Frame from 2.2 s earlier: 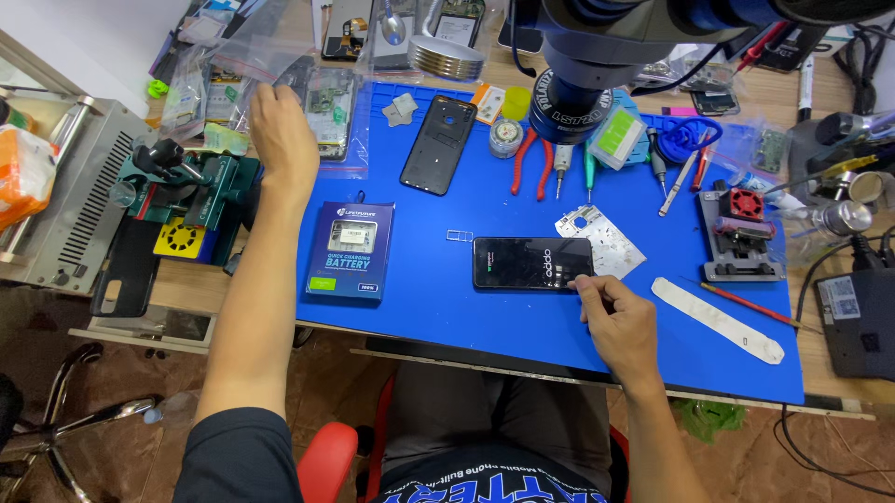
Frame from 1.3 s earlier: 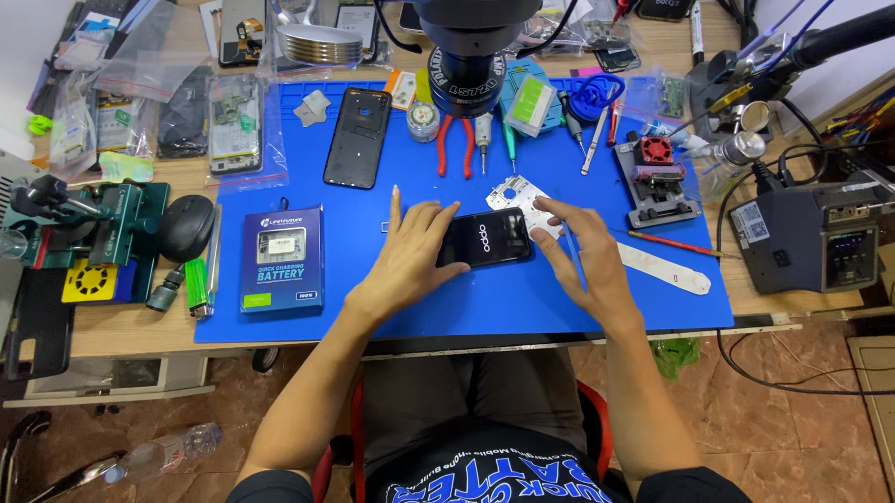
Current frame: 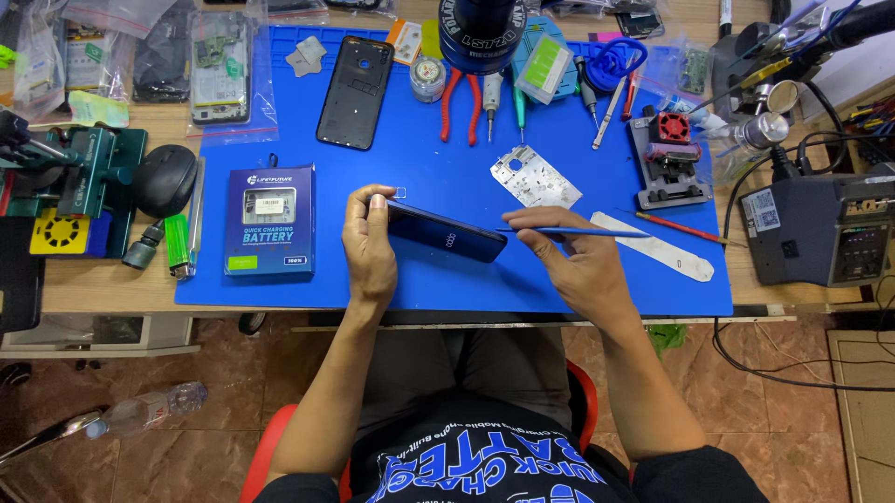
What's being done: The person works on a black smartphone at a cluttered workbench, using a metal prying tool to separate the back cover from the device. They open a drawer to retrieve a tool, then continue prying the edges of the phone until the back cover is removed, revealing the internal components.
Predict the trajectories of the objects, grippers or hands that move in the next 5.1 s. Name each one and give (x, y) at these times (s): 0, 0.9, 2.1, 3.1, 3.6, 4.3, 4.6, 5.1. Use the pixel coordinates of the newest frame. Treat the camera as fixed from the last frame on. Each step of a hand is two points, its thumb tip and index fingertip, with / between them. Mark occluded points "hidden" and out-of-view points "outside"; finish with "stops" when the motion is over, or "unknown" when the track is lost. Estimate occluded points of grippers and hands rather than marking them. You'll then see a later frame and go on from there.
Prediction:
dark Oppo smartphone: (442, 233) (435, 233) (432, 230) (429, 232) (414, 226) (407, 231) (421, 227) (441, 207)
thin blue spudger stick: (576, 232) (548, 245) (517, 298) (496, 278) (468, 279) (436, 236) (462, 238) (537, 238)
left hand: (376, 196)/(391, 190) (383, 197)/(389, 200) (384, 197)/(389, 201) (387, 195)/(390, 199) (383, 197)/(390, 201) (362, 196)/(388, 187) (380, 200)/(394, 179) (464, 196)/(445, 163)
right hand: (519, 225)/(508, 218) (497, 235)/(486, 233) (492, 258)/(466, 244) (459, 237)/(439, 229) (429, 235)/(407, 225) (389, 218)/(379, 213) (422, 215)/(411, 205) (486, 203)/(473, 186)

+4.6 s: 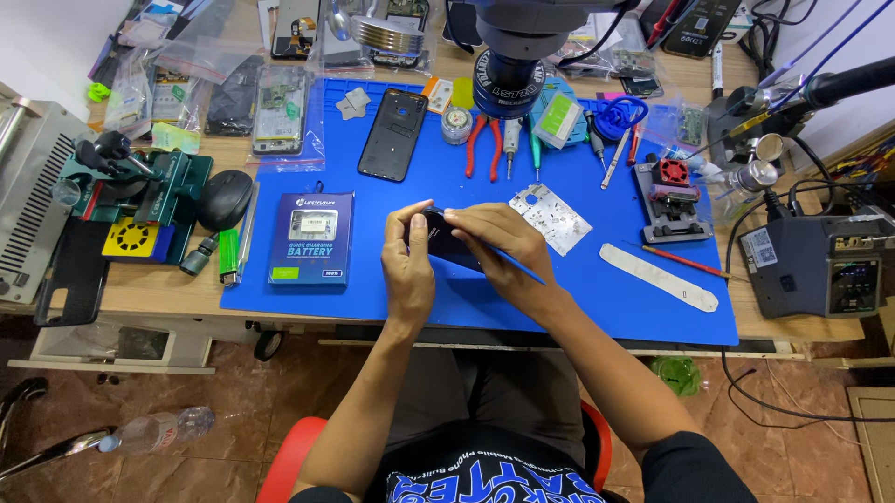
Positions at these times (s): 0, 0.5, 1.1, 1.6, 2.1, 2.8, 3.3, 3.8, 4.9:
dark Oppo smartphone: (452, 242) (471, 225) (480, 218) (486, 214) (468, 218) (462, 221) (486, 229) (473, 223) (533, 237)
thin blue spudger stick: (489, 250) (555, 249) (574, 230) (562, 245) (648, 224) (601, 254) (558, 266) (545, 261) hidden
left hand: (417, 219)/(429, 202) (490, 217)/(477, 187) (502, 219)/(492, 185) (503, 214)/(492, 184) (492, 213)/(476, 191) (429, 186)/(421, 180) (482, 197)/(469, 183) (454, 189)/(441, 178) (492, 269)/(484, 268)
right hand: (455, 229)/(446, 220) (512, 218)/(502, 203) (529, 206)/(520, 196) (525, 208)/(515, 193) (611, 183)/(594, 167) (570, 224)/(553, 212) (509, 223)/(496, 213) (503, 228)/(489, 220) (512, 243)/(540, 212)

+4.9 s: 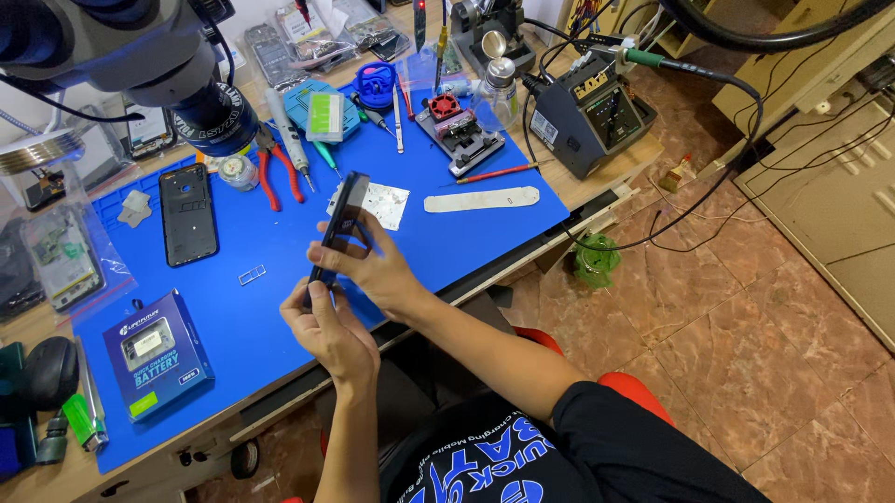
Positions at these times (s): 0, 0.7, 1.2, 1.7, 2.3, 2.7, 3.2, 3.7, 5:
dark Oppo smartphone: (336, 238) (316, 228) (312, 230) (316, 239) (313, 238) (277, 244) (303, 228) (260, 252) (263, 249)
thin blue spudger stick: hidden (370, 231) (373, 238) (373, 248) (369, 239) (422, 221) (421, 186) (394, 175) (392, 224)
left hand: (311, 288)/(309, 290) (291, 220)/(274, 192) (285, 228)/(263, 195) (279, 230)/(266, 209) (309, 245)/(292, 217) (265, 260)/(265, 252) (341, 259)/(261, 210) (279, 237)/(202, 200) (283, 226)/(240, 216)
right hand: (311, 256)/(336, 211) (294, 261)/(324, 182) (286, 269)/(315, 186) (299, 275)/(313, 192) (292, 275)/(304, 194) (332, 213)/(319, 220) (321, 186)/(321, 196) (300, 182)/(279, 174) (266, 227)/(252, 222)

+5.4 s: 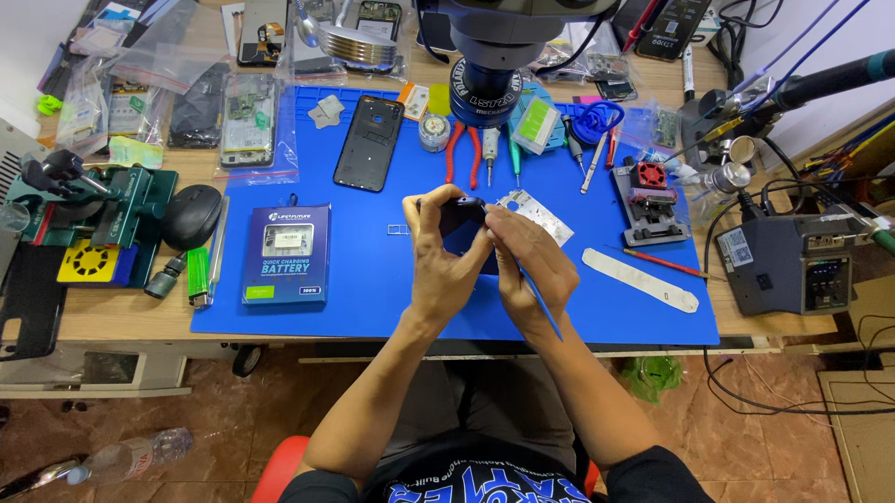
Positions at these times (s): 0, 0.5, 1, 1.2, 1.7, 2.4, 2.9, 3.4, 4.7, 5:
dark Oppo smartphone: (466, 231) (471, 235) (441, 239) (442, 239) (439, 278) (464, 275) (463, 261) (463, 263) (467, 279) (467, 279)
thin blue spudger stick: (534, 286) (540, 244) (545, 213) stops
wide gray sliding desk tray: (529, 351) (529, 351) (529, 351) (529, 351) (530, 346) (554, 423) (526, 377) hidden hidden hidden
white tool drawer: hidden hidden hidden hidden (236, 349) (236, 349) (236, 349) (236, 349) (198, 339) (169, 359)
left hand: (492, 225)/(466, 196) (492, 221)/(462, 193) (415, 212)/(393, 214) (418, 216)/(395, 219) (423, 297)/(415, 281) (443, 319)/(448, 281) (439, 305)/(434, 261) (446, 310)/(434, 261) (209, 329)/(225, 335) (188, 380)/(203, 388)
right hand: (490, 231)/(486, 217) (500, 223)/(497, 210) (547, 251)/(551, 268) (481, 429)/(479, 430) (513, 341)/(506, 347) (525, 476)/(505, 472) (519, 392)/(505, 395) (445, 399)/(436, 375) (281, 399)/(273, 391) (254, 411)/(250, 398)

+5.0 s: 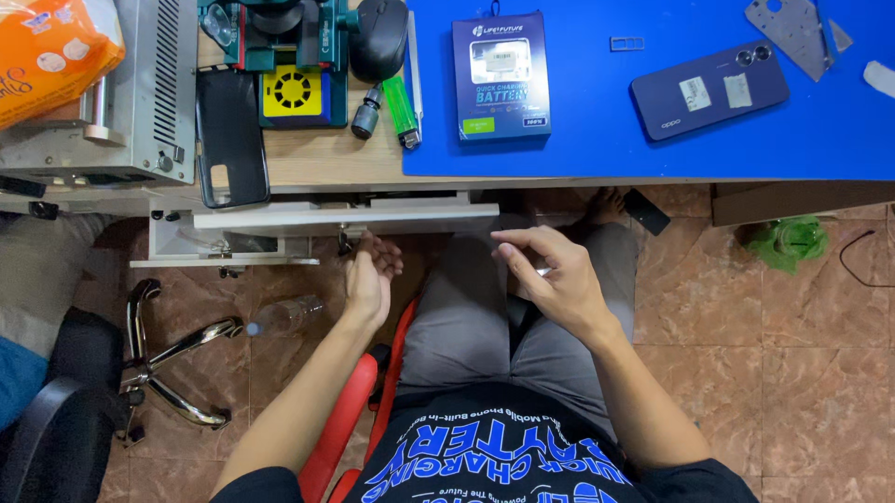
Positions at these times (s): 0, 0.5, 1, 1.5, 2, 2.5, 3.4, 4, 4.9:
white tool drawer: (347, 214) (344, 263) (345, 284) (347, 281) (348, 280) (347, 281) (353, 281) stops
copper wire spool: hidden (351, 302) (351, 302) (362, 306) (371, 309) (372, 312) (383, 315) stops
flat purple tool: hidden (287, 262) (287, 262) (287, 262) (287, 262) (287, 262) (349, 296) (347, 275) (341, 280)
left hand: (367, 235)/(382, 243) (403, 293)/(400, 284) (307, 221)/(319, 214) (287, 225)/(309, 219) (308, 238)/(314, 230) (301, 224)/(297, 219) (373, 292)/(365, 278) (347, 263)/(356, 262) (228, 232)/(247, 223)
right hand: (502, 247)/(493, 236) (446, 311)/(472, 322) (432, 340)/(461, 354) (405, 323)/(406, 318) (404, 325)/(407, 324) (404, 325)/(407, 322) (407, 324)/(408, 321) (413, 298)/(407, 291) (397, 316)/(395, 297)

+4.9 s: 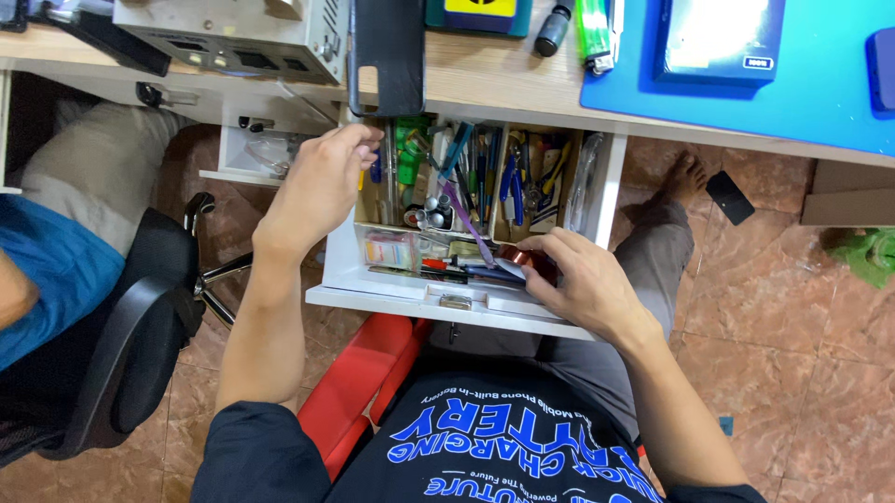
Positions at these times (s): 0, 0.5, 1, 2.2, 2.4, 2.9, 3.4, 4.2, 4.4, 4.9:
dark Oppo smartphone: (882, 70) (882, 70) (882, 70) (882, 70) (882, 70) (882, 70) outside outside outside outside
flat metal prying blade: hidden hidden hidden (709, 97) (836, 123) outside outside outside outside outside
left hand: (360, 150)/(378, 143) (406, 198)/(409, 186) (418, 195)/(427, 175) (650, 115)/(662, 88) (758, 131)/(778, 109) outside outside outside outside outside
right hand: (523, 269)/(523, 249) (525, 266)/(522, 247) (514, 275)/(512, 259) (678, 146)/(686, 110) (866, 100)/(788, 94) outside outside outside outside outside

